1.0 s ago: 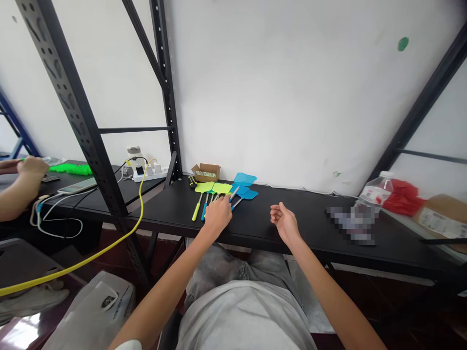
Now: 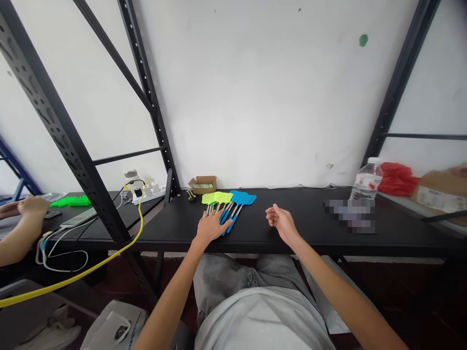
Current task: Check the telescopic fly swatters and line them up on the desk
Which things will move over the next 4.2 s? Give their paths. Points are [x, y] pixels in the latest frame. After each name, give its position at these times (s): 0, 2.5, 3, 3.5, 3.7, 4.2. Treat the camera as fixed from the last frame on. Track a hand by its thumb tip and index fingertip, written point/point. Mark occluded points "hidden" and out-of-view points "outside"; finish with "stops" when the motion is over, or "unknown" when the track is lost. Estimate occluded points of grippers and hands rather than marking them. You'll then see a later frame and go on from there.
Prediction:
blue telescopic fly swatter: [233, 205] [233, 205] [233, 205] [224, 203] [227, 204] [255, 196]

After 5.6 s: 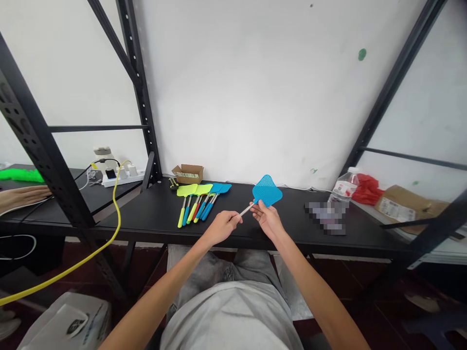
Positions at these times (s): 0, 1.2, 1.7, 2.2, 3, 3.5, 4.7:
left hand: [241, 216]/[241, 226] [241, 219]/[239, 220] [237, 218]/[237, 223] [236, 215]/[236, 216] [244, 218]/[239, 221] [243, 215]/[238, 224] [239, 218]/[236, 219]
right hand: [259, 200]/[256, 203] [258, 202]/[261, 203] [278, 195]/[281, 195] [275, 194]/[275, 195] [252, 203]/[245, 212] [253, 202]/[246, 211] [263, 197]/[258, 204]

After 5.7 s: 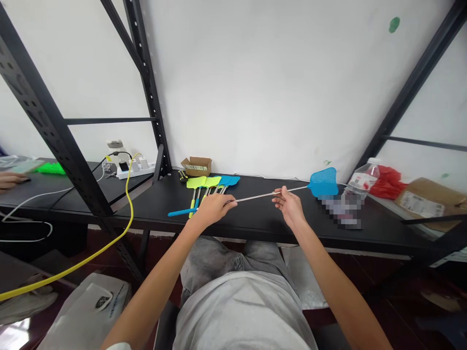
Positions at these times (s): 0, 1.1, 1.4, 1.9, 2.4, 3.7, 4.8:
blue telescopic fly swatter: [258, 196] [257, 193] [247, 195] [238, 195] [233, 193] [251, 188] [270, 194]
left hand: [236, 203]/[235, 204] [219, 198]/[220, 197] [223, 198]/[223, 197] [221, 196]/[221, 196] [214, 193]/[215, 194] [213, 181]/[215, 187] [194, 179]/[198, 191]
right hand: [283, 185]/[277, 191] [298, 184]/[293, 186] [286, 186]/[283, 187] [274, 189]/[270, 191] [280, 188]/[276, 191] [304, 190]/[298, 193] [329, 192]/[323, 197]

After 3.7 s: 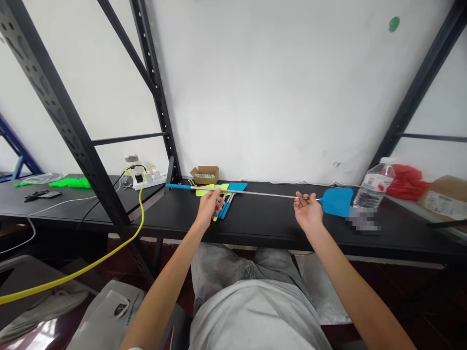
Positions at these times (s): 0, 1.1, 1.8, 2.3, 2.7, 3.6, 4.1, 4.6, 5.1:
blue telescopic fly swatter: [259, 194] [278, 200] [275, 202] [275, 203] [276, 205] [269, 211] [260, 197] [265, 198] [258, 199]
left hand: [222, 189]/[224, 195] [203, 188]/[208, 199] [214, 193]/[214, 205] [222, 196]/[221, 207] [236, 201]/[236, 216] [247, 205]/[248, 222] [236, 199]/[234, 213] stops
right hand: [313, 195]/[307, 198] [341, 196]/[334, 201] [326, 195]/[320, 203] [316, 197]/[307, 201] [303, 195]/[291, 203] [276, 204]/[264, 212] [293, 190]/[282, 190] [305, 188]/[304, 189] [289, 191]/[289, 195]

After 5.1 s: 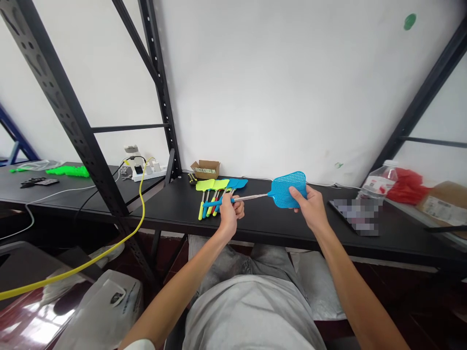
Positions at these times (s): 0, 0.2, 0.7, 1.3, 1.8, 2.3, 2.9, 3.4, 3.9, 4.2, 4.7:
blue telescopic fly swatter: [259, 195] [258, 196] [255, 198] [282, 190] [289, 197] [273, 196] [303, 198] [301, 203] [306, 205] stops
blue telescopic fly swatter: [233, 190] [233, 190] [233, 190] [233, 190] [233, 190] [233, 190] [233, 190] [238, 190] [274, 186] [284, 200] [280, 202]
left hand: [234, 193]/[233, 208] [234, 193]/[232, 208] [235, 194]/[233, 210] [239, 189]/[240, 198] [266, 209]/[266, 211] [270, 216]/[269, 212] [233, 206]/[234, 202] [226, 203]/[229, 201] [247, 198]/[255, 193] [256, 209]/[263, 203] [264, 212]/[259, 219]
right hand: [291, 189]/[290, 193] [291, 189]/[289, 194] [286, 191]/[286, 196] [313, 183]/[311, 184] [312, 183]/[322, 176] [264, 205]/[268, 189] [304, 204]/[303, 201] [304, 207]/[303, 203] [287, 192]/[281, 194] [282, 192]/[275, 194] [270, 198]/[267, 199]

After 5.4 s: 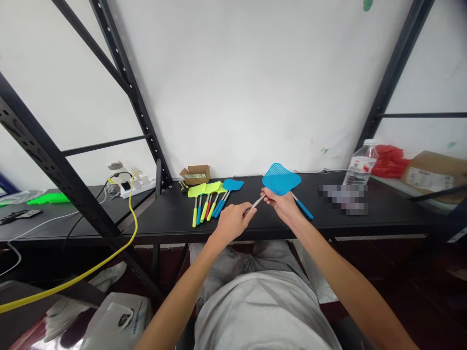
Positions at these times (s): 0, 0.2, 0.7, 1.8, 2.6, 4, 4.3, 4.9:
blue telescopic fly swatter: [262, 197] [263, 197] [266, 196] [267, 196] [267, 193] [270, 192] [273, 190] [277, 190]
left hand: [255, 209]/[251, 217] [255, 210]/[251, 215] [252, 211]/[249, 224] [248, 212]/[248, 214] [248, 210]/[247, 220] [245, 211]/[239, 220] [245, 210]/[239, 220] [237, 210]/[233, 218]
right hand: [264, 189]/[264, 190] [265, 189]/[264, 190] [278, 182]/[278, 183] [271, 184]/[267, 188] [269, 187]/[266, 192] [263, 191]/[259, 198] [266, 188]/[262, 194] [279, 183]/[275, 188]

